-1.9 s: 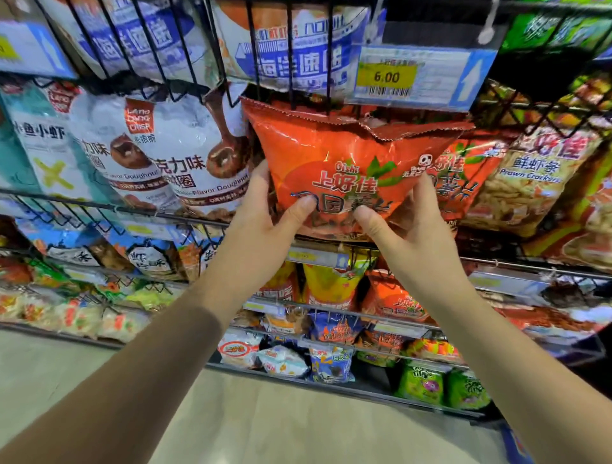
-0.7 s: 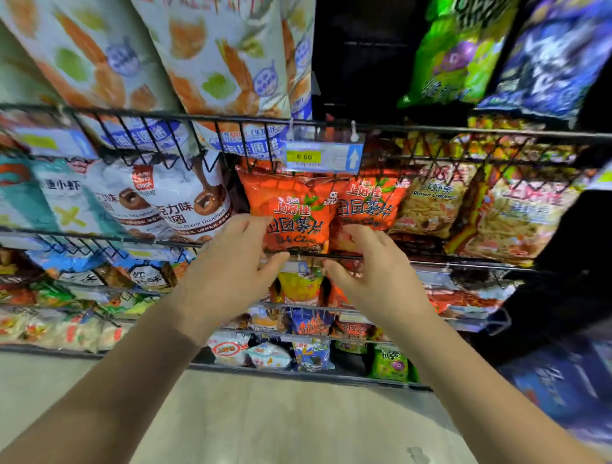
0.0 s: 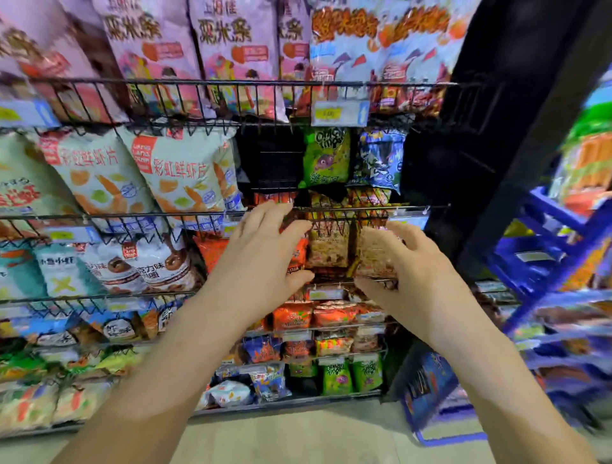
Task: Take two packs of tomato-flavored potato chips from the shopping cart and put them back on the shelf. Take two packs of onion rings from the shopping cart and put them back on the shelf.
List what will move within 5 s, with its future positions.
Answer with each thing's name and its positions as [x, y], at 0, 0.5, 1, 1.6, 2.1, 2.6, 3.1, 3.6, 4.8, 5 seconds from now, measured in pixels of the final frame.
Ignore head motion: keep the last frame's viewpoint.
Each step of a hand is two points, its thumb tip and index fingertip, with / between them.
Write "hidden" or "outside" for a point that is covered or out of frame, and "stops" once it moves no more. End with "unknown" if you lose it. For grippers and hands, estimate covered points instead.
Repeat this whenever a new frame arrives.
left hand: [317, 269]/[311, 214] [428, 311]/[437, 254] outside outside outside outside outside outside outside outside
right hand: [359, 282]/[365, 230] [476, 334]/[505, 277] outside unknown

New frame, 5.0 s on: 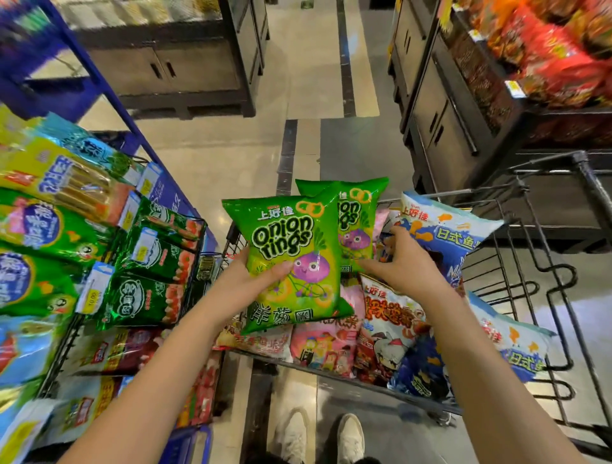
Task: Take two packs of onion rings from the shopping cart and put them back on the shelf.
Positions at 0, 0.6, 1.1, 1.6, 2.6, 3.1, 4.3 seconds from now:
green onion rings bag: [289, 260] [243, 255] [208, 240] [138, 285] hidden hidden hidden
green onion rings bag: [350, 222] [344, 227] [339, 204] [275, 223] outside hidden hidden
left hand: [291, 264]/[272, 245] [243, 257]/[227, 239] [197, 238]/[188, 228] [86, 301]/[105, 268] unknown
right hand: [357, 264]/[381, 236] [333, 235]/[358, 223] [322, 210]/[345, 199] [261, 229]/[275, 207] outside unknown

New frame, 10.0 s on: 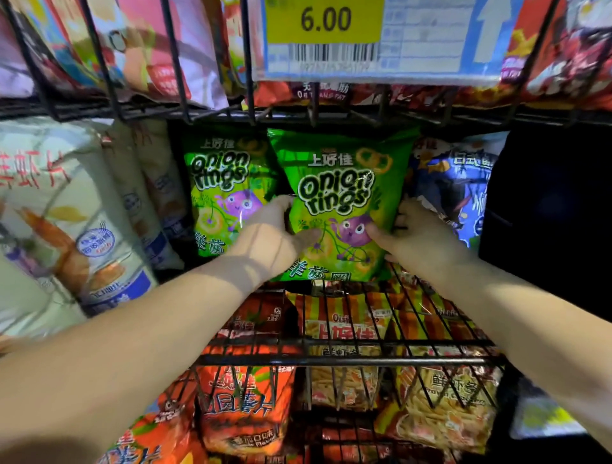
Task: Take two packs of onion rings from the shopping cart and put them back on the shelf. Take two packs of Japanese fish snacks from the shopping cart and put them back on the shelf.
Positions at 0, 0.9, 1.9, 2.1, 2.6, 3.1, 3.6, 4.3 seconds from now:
green onion rings bag: [339, 204] [350, 220] stops
left hand: [326, 227]/[307, 216] [367, 326]/[332, 195] unknown
right hand: [361, 228]/[377, 218] [453, 313]/[460, 205] unknown

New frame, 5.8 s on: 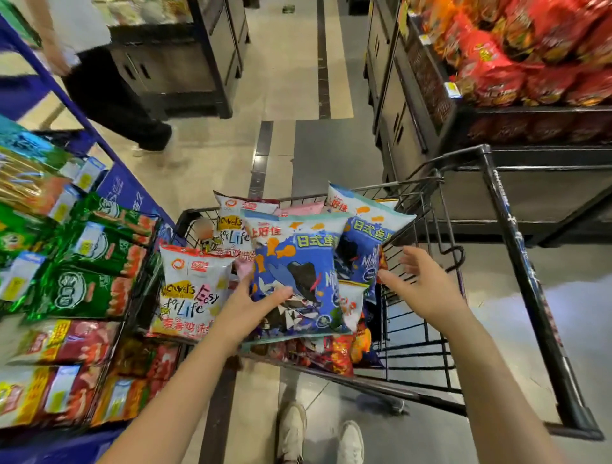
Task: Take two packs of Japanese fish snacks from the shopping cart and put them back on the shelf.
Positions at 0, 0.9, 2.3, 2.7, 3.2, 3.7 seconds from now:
blue Japanese fish snack bag: [295, 275] [232, 237] hidden hidden hidden hidden
blue Japanese fish snack bag: [363, 237] [362, 218] outside hidden hidden hidden
left hand: [292, 285]/[274, 267] [227, 246]/[219, 235] unknown
right hand: [379, 273]/[400, 248] [351, 228]/[376, 214] outside unknown

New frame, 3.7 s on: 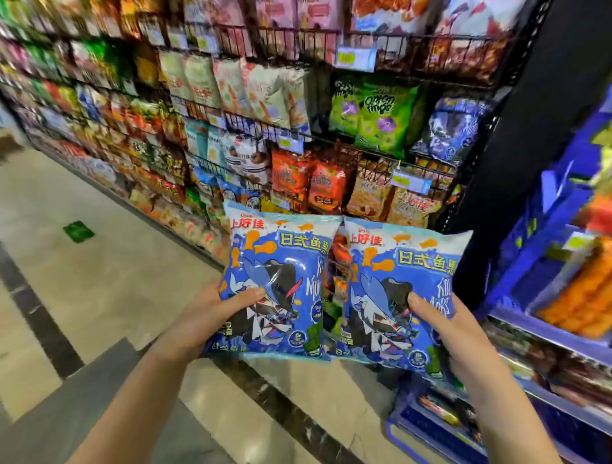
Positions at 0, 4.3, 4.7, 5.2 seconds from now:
blue Japanese fish snack bag: [397, 297] [423, 130] [430, 132] [435, 137]
left hand: [268, 292]/[266, 282] [420, 116]/[410, 120] [418, 139]/[418, 109] [424, 154]/[420, 114]
right hand: [412, 302]/[423, 285] [436, 117]/[456, 117] [437, 140]/[466, 128] [436, 150]/[469, 134]

